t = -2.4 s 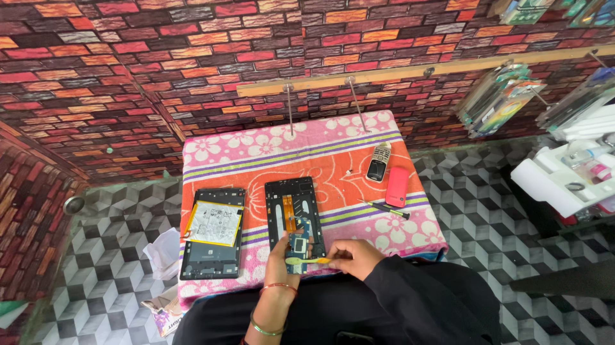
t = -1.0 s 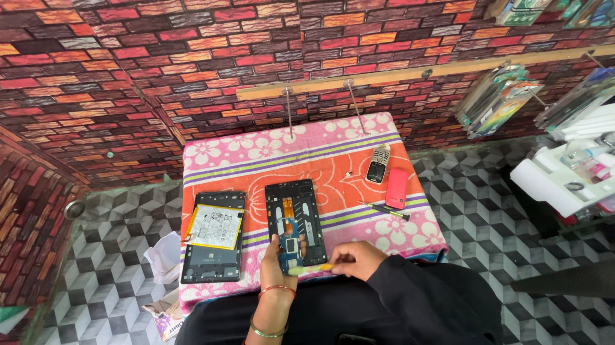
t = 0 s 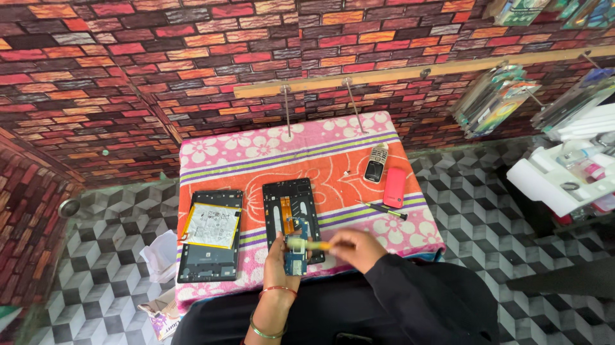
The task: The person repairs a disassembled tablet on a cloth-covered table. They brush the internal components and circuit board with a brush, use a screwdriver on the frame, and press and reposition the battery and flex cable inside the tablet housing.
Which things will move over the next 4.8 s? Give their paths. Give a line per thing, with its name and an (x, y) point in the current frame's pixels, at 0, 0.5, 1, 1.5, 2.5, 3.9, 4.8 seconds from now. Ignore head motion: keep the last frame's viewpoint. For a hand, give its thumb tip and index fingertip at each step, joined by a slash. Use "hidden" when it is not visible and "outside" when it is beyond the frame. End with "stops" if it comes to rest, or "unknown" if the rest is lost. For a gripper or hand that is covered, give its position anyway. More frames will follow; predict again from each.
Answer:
yellow toothbrush: (318, 245) (343, 216) (327, 233) (325, 249) (322, 240) (321, 235) (321, 257)
left hand: (277, 235)/(299, 231) (292, 239)/(302, 232) (283, 237)/(302, 234) (284, 237)/(305, 232) (280, 237)/(304, 237) (282, 234)/(302, 233) (272, 235)/(293, 229)
right hand: (331, 251)/(330, 247) (351, 226)/(352, 220) (341, 241)/(341, 236) (340, 256)/(340, 254) (336, 249)/(337, 246) (337, 247)/(337, 244) (334, 261)/(332, 259)

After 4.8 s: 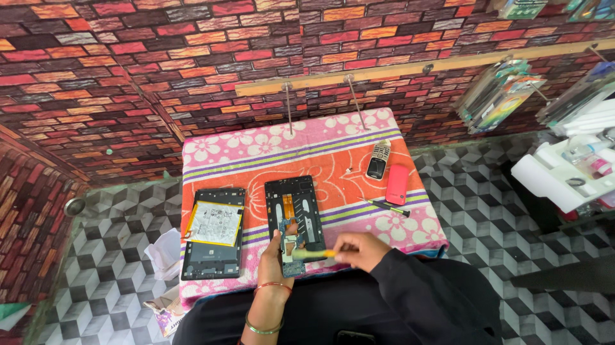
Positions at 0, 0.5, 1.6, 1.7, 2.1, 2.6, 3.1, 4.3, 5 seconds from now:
yellow toothbrush: (324, 254) (320, 256) (322, 268) (316, 271) (315, 264) (314, 239) (312, 242) (311, 261) (317, 252)
left hand: (275, 232)/(296, 226) (277, 233)/(298, 228) (275, 232)/(296, 229) (275, 231)/(295, 228) (276, 232)/(298, 231) (276, 234)/(297, 232) (275, 233)/(302, 233) (268, 235)/(284, 230) (273, 235)/(287, 231)
right hand: (336, 258)/(335, 256) (333, 260)/(333, 258) (335, 269)/(336, 264) (331, 274)/(331, 268) (331, 267)/(333, 265) (327, 247)/(329, 245) (325, 249)/(327, 246) (328, 266)/(329, 262) (330, 257)/(331, 254)

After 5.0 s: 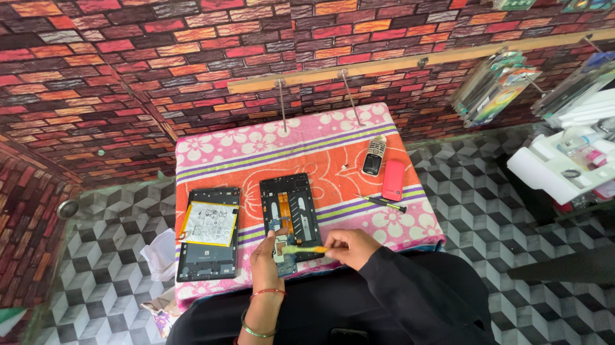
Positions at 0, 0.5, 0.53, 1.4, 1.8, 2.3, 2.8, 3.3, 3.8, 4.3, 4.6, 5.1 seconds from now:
yellow toothbrush: (314, 249) (310, 243) (310, 243) (306, 254) (304, 265) (302, 257) (307, 240) (310, 237) (308, 241) (312, 239) (312, 241) (316, 240)
right hand: (328, 254)/(329, 251) (324, 250)/(325, 248) (324, 250)/(325, 248) (321, 260)/(323, 258) (318, 270)/(320, 265) (315, 261)/(318, 259) (320, 248)/(321, 244) (323, 245)/(324, 242) (321, 248)/(324, 246) (325, 247)/(327, 246) (325, 249)/(328, 247) (329, 248)/(334, 246)

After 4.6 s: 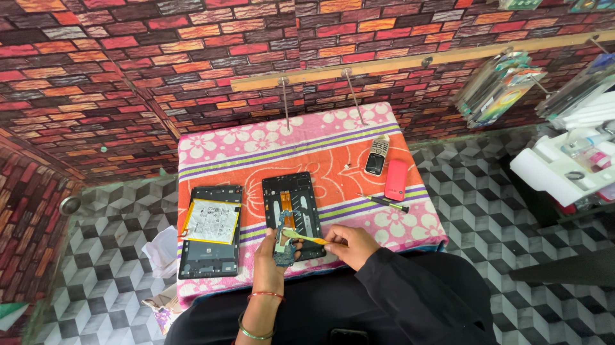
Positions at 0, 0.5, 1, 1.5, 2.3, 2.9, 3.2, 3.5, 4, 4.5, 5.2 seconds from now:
yellow toothbrush: (313, 240) (318, 239) (319, 241) (317, 247) (313, 252) (307, 254) (313, 258) (310, 260) (317, 241) (316, 234) (338, 206)
blue circuit board: (284, 242) (284, 241) (284, 239) (285, 239) (285, 238) (290, 239) (285, 238) (286, 238) (290, 242) (295, 241) (296, 236)
left hand: (269, 230)/(288, 229) (268, 229)/(288, 231) (272, 231)/(285, 225) (274, 231)/(285, 227) (270, 231)/(287, 228) (272, 230)/(293, 229) (276, 233)/(286, 229) (276, 233)/(286, 227) (280, 234)/(289, 228) stops
right hand: (326, 248)/(330, 246) (331, 247)/(335, 245) (332, 249)/(334, 248) (329, 253)/(332, 253) (327, 259)/(331, 257) (319, 260)/(323, 258) (328, 262)/(330, 259) (326, 265)/(328, 262) (330, 247)/(333, 245) (329, 243)/(330, 242) (348, 218)/(353, 217)

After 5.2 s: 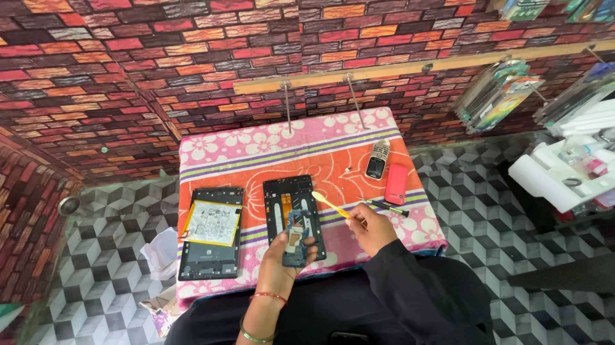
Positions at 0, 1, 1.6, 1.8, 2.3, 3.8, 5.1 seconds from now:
yellow toothbrush: (338, 210) (315, 243) (300, 253) (308, 236) (299, 249) (311, 230) (352, 209)
blue circuit board: (296, 239) (282, 245) (279, 245) (278, 245) (275, 246) (270, 247) (280, 241)
left hand: (281, 237)/(298, 230) (266, 234)/(285, 228) (256, 236)/(279, 224) (256, 235)/(278, 223) (249, 237)/(276, 223) (253, 236)/(268, 229) (283, 234)/(282, 226)
right hand: (347, 221)/(352, 220) (329, 253)/(331, 251) (313, 262)/(317, 259) (320, 250)/(323, 247) (311, 261)/(314, 259) (323, 242)/(326, 240) (378, 205)/(377, 193)

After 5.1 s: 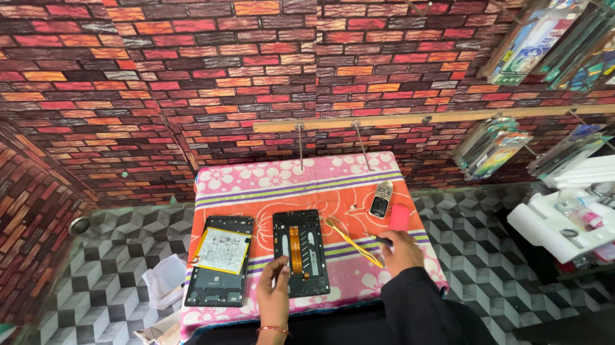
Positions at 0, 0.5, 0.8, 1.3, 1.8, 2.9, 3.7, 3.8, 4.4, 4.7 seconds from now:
blue circuit board: (285, 272) (333, 281) (343, 273) (337, 260) (330, 263) stops
small black and green screwdriver: (383, 241) (382, 253) (379, 256) (376, 253) (366, 213) (308, 216) (313, 210) (310, 211) (307, 212) (301, 217)
left hand: (287, 268)/(286, 259) (339, 292)/(337, 280) (355, 299)/(351, 283) (347, 300)/(359, 274) (367, 286)/(377, 265) (343, 295)/(319, 259) stops
right hand: (380, 244)/(380, 232) (388, 262)/(387, 249) (383, 267)/(382, 255) (385, 267)/(383, 251) (368, 216)/(374, 201) (319, 216)/(323, 209) (324, 212)/(328, 207) (322, 213)/(325, 208) (320, 217)/(325, 212) (312, 224)/(317, 219)

